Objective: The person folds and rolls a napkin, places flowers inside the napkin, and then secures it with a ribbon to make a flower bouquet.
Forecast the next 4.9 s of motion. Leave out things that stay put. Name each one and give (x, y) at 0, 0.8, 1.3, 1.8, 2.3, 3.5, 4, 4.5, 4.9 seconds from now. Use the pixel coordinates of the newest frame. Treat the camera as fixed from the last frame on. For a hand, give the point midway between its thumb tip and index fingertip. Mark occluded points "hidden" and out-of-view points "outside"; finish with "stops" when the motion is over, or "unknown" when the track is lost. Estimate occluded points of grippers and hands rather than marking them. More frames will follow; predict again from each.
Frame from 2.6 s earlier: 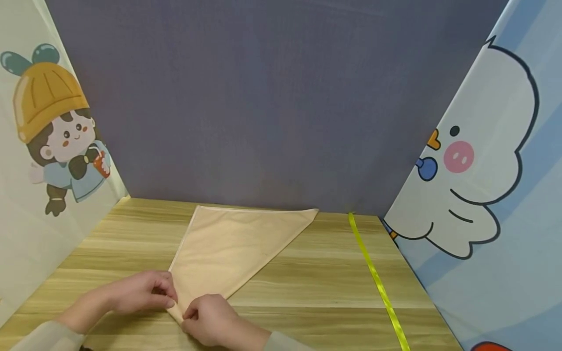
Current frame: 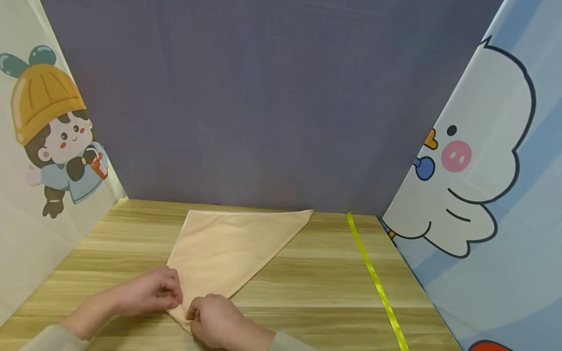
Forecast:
right hand: (189, 327) (183, 340) (188, 338) (193, 328) (195, 327) (198, 324) (199, 325) (199, 325) (193, 338)

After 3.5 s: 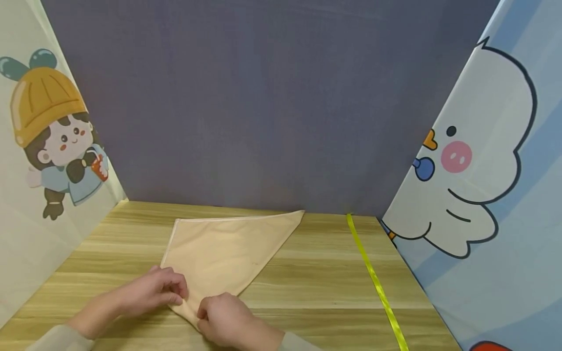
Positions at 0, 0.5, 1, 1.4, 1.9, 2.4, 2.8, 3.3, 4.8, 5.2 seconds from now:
left hand: (181, 305) (182, 308) (178, 316) (178, 318) (180, 313) (182, 309) (183, 315) (180, 319) (186, 312) (185, 318)
right hand: (197, 326) (198, 327) (198, 327) (192, 340) (194, 336) (198, 327) (199, 332) (203, 336) (204, 331) (207, 336)

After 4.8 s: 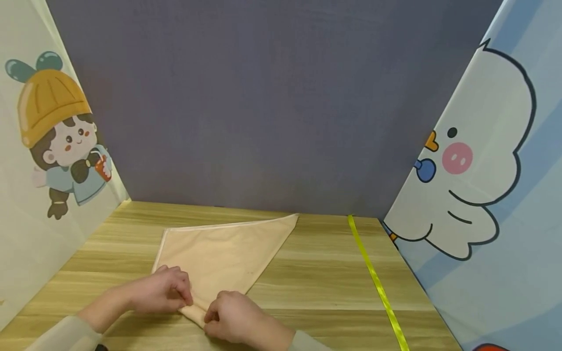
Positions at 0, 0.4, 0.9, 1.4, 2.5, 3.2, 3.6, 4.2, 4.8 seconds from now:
left hand: (187, 311) (186, 317) (189, 316) (193, 308) (195, 305) (192, 318) (194, 327) (201, 316) (203, 320)
right hand: (205, 331) (208, 335) (213, 328) (219, 320) (223, 318) (223, 327) (232, 326) (240, 324) (242, 326)

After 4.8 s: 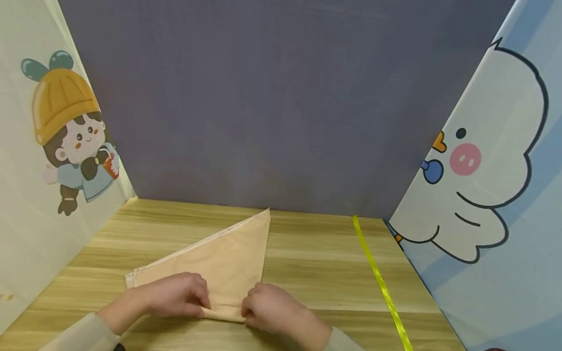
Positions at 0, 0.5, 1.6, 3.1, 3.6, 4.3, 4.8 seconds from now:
peach cloth napkin: (218, 271) (220, 272) (219, 272) (223, 271) (225, 269) (226, 269) (232, 267)
left hand: (207, 318) (212, 310) (214, 315) (223, 310) (224, 301) (224, 301) (228, 302)
right hand: (245, 324) (254, 315) (251, 317) (260, 311) (261, 308) (259, 305) (251, 305)

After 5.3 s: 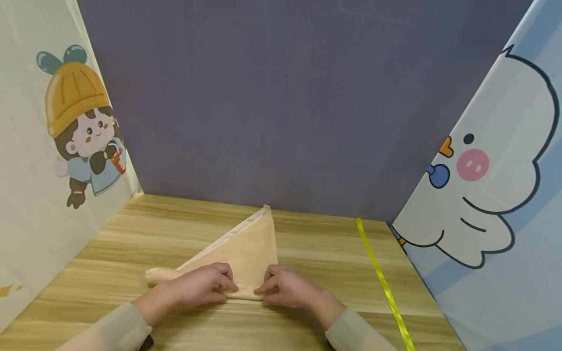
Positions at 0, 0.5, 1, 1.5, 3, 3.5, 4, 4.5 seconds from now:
right hand: (259, 301) (262, 293) (262, 291) (261, 294) (264, 291) (266, 291) stops

